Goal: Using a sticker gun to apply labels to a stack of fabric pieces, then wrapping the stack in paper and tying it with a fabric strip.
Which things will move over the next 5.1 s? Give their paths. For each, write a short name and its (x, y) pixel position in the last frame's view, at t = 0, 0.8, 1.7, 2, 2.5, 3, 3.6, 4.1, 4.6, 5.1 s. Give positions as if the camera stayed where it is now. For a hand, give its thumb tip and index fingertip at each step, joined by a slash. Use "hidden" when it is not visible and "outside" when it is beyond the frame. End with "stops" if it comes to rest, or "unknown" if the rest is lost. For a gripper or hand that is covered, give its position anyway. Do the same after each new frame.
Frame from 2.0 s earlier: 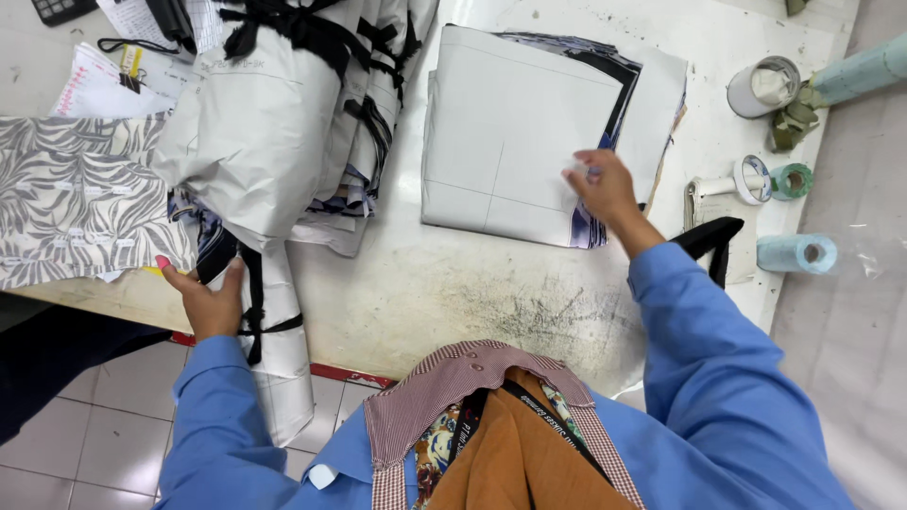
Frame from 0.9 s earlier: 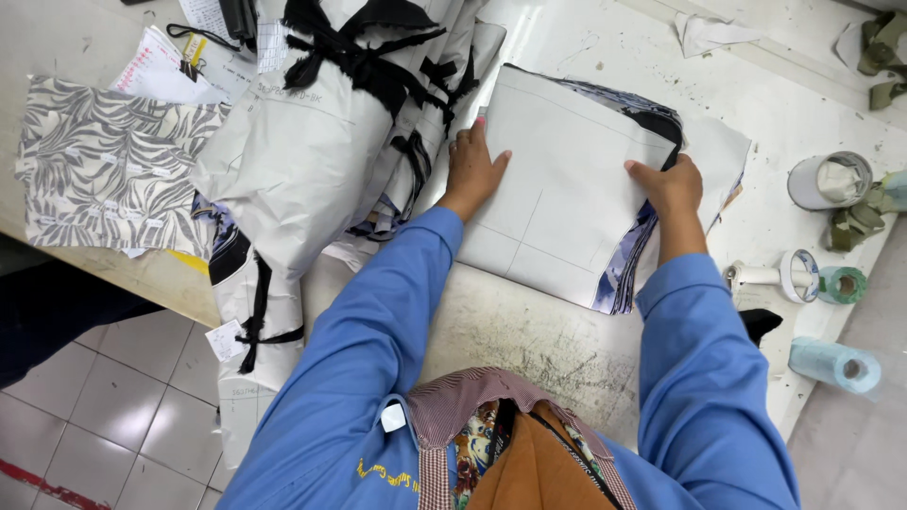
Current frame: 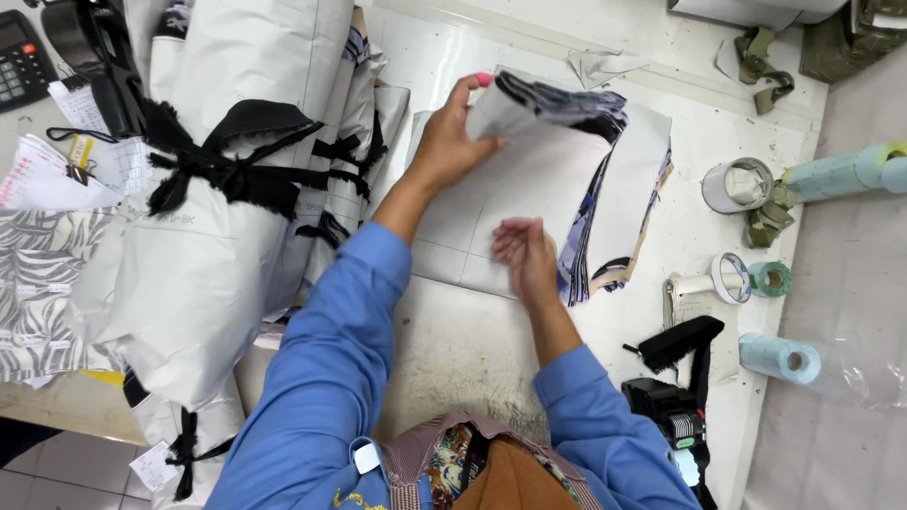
stack of fabric pieces with paper cover: (539, 184) (462, 364) (473, 350) (474, 357) (483, 381) (484, 385) (490, 390) (494, 388) (488, 390) (482, 381)
black sticker gun: (669, 425) (669, 425) (669, 425) (669, 425) (669, 425) (671, 412) (553, 396) (574, 383) (514, 388) (526, 382)
left hand: (506, 153)/(495, 91) (344, 504)/(386, 461) (447, 418)/(468, 371) outside/(500, 464) (386, 457)/(352, 416) outside/(517, 480) (431, 440)/(424, 422) (452, 431)/(431, 410) (440, 442)/(426, 420) (435, 441)/(427, 420)
right hand: (541, 228)/(507, 231) (531, 454)/(530, 433) (506, 470)/(544, 459) (498, 491)/(517, 470) (445, 433)/(458, 386) (651, 498)/(667, 498) (585, 498)/(590, 467) (603, 488)/(610, 474) (543, 488)/(556, 459) (553, 481)/(569, 458)

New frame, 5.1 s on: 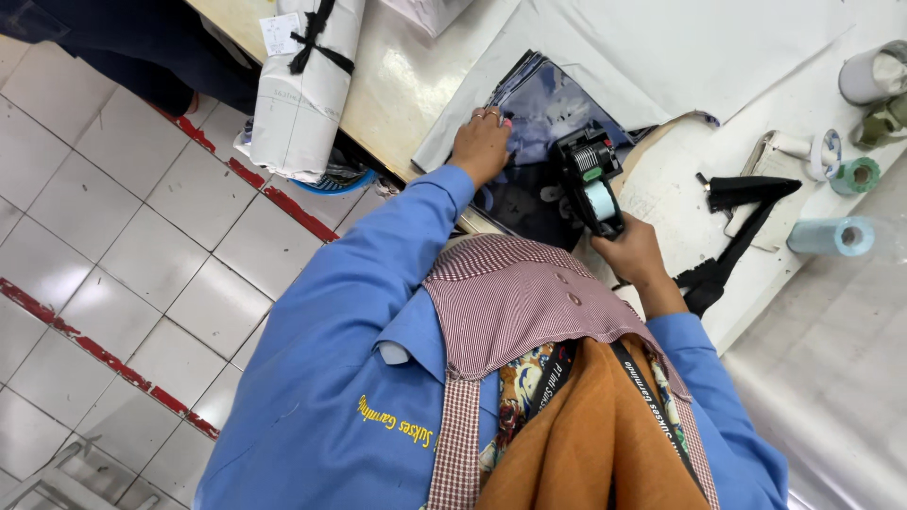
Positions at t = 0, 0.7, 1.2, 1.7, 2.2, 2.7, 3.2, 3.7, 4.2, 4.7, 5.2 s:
stack of fabric pieces with paper cover: (581, 113) (599, 107) (594, 98) (604, 93) (597, 96) (596, 96) (596, 95) (590, 99) stops
black sticker gun: (590, 180) (594, 181) (591, 185) (601, 182) (616, 185) (602, 177) (584, 183) (593, 186) (607, 184) (611, 180) (597, 174)
left hand: (508, 159)/(509, 138) (553, 171)/(541, 150) (517, 150)/(523, 135) (516, 163)/(531, 146) (534, 198)/(542, 183) (550, 188)/(548, 169) (528, 159)/(528, 135) (510, 141)/(512, 129) (523, 155)/(536, 147) (538, 194)/(539, 187) (545, 188)/(537, 175)
right hand: (589, 242)/(607, 238) (588, 242)/(608, 237) (593, 244)/(611, 240) (598, 246)/(618, 242) (601, 248)/(624, 244) (591, 242)/(613, 237) (590, 247)/(607, 243) (598, 247)/(619, 244) (612, 250)/(631, 246) (605, 243)/(626, 239) (598, 240)/(619, 236)

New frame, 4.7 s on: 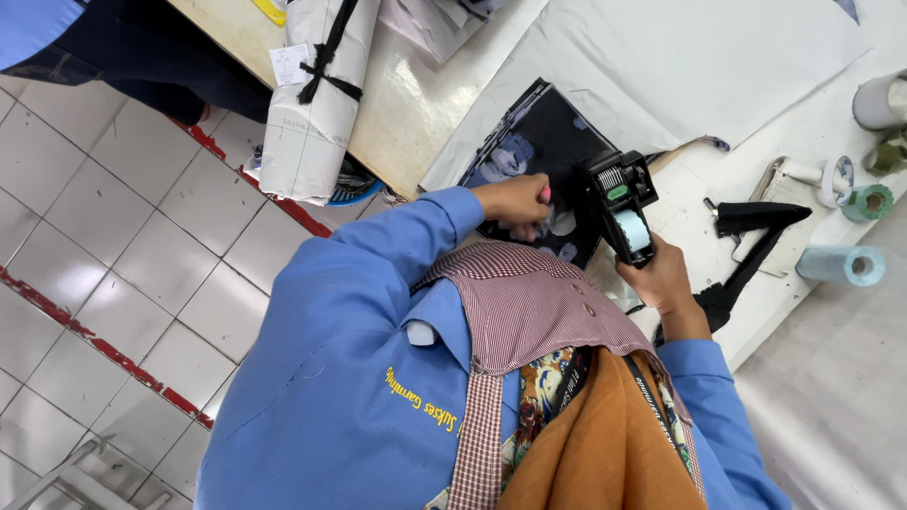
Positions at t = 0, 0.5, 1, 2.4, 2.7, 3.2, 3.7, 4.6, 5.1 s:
stack of fabric pieces with paper cover: (598, 120) (598, 121) (596, 119) (605, 121) (606, 122) (611, 130) (607, 125) (587, 135) (591, 144)
black sticker gun: (621, 205) (606, 198) (596, 208) (597, 206) (592, 199) (583, 210) (588, 208) (567, 202) (702, 297)
left hand: (546, 221)/(547, 213) (553, 215)/(546, 199) (529, 181)/(526, 171) (521, 188)/(519, 162) (544, 189)/(539, 152) (515, 185)/(523, 157) (522, 167)/(521, 153) (521, 167)/(537, 137) (562, 257)/(569, 244)
right hand: (613, 268)/(635, 265) (606, 266)/(627, 261) (603, 272)/(621, 266) (604, 272)/(621, 265) (594, 266)/(610, 260) (590, 272)/(607, 270) (594, 274)/(606, 268) (564, 268)/(582, 260) (660, 317)/(672, 321)

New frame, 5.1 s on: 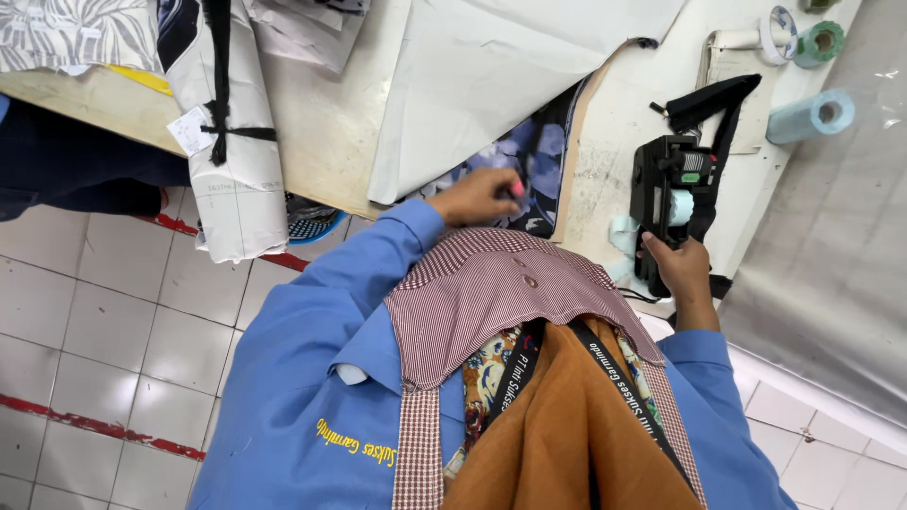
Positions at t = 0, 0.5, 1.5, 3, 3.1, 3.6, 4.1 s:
stack of fabric pieces with paper cover: (503, 99) (515, 91) (538, 44) outside outside outside outside
small white paper tag: hidden hidden hidden hidden hidden outside (439, 87)
left hand: (519, 220)/(521, 204) (476, 175)/(447, 119) (501, 199)/(508, 193) outside outside outside (442, 74)/(406, 71)
right hand: (637, 241)/(653, 239) (629, 218)/(642, 201) (511, 179)/(540, 183) (527, 30)/outside (540, 3)/outside outside (516, 84)/(497, 43)

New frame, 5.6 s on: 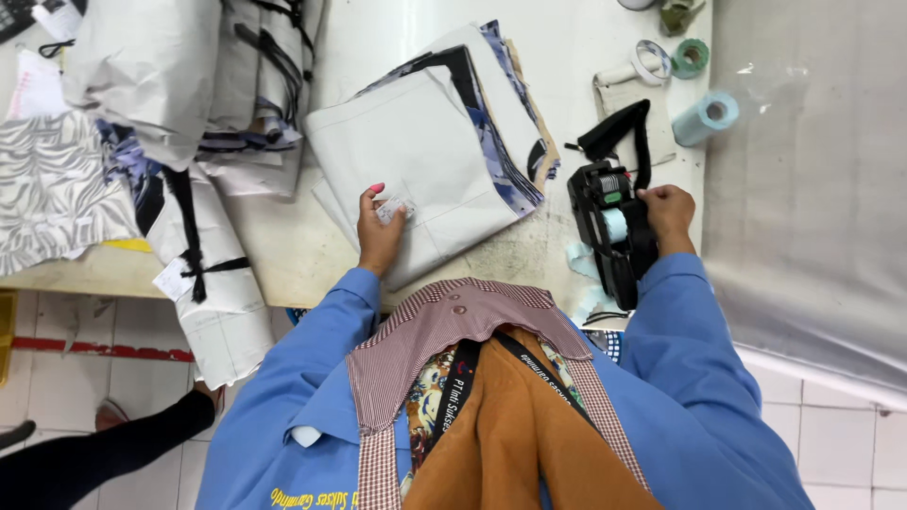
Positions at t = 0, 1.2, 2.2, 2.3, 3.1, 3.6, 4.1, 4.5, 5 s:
black fabric strip: (642, 191) (614, 205) (595, 215) (594, 216) (604, 211) (598, 216) (603, 217) (604, 216) (612, 214)
small white paper tag: (393, 208) (522, 250) (507, 207) (500, 217) (513, 218) stops
left hand: (404, 214)/(382, 188) (513, 277)/(521, 239) (454, 245)/(434, 195) (436, 236)/(435, 197) (472, 229)/(462, 218) (464, 226)/(474, 224) (472, 230)/(462, 224) (470, 230)/(461, 229) (473, 258)/(460, 281)
right hand: (634, 192)/(644, 196) (528, 187)/(452, 205) (478, 236)/(482, 233) (475, 238)/(480, 232) (498, 227)/(492, 226) (489, 225)/(481, 229) (496, 224)/(490, 228) (494, 228)/(487, 233) (501, 222)/(498, 234)

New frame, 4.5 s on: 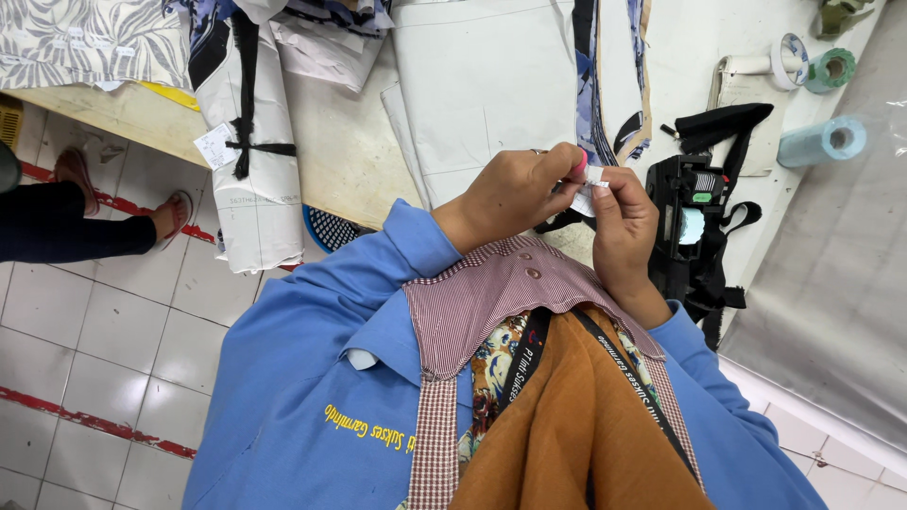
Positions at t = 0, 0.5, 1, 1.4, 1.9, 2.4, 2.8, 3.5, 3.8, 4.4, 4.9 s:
stack of fabric pieces with paper cover: (510, 99) (510, 99) (503, 104) (511, 106) (532, 117) (533, 100) (530, 89) (579, 75) (576, 86) (519, 123) (523, 126)
black fabric strip: (723, 213) (724, 213) (723, 212) (723, 211) (723, 211) (723, 211) (723, 211) (723, 211) (723, 211) (723, 211) (755, 209)
small white paper tag: (588, 188) (587, 182) (649, 183) (698, 184) (758, 185) stops
left hand: (580, 186)/(575, 181) (586, 217)/(564, 238) (439, 111)/(407, 83) (427, 127)/(389, 99) (454, 115)/(424, 77) (469, 93)/(437, 57) (469, 88)/(428, 44) (626, 147)/(609, 91) (596, 95)/(589, 71) (472, 157)/(487, 130) (494, 134)/(479, 67)

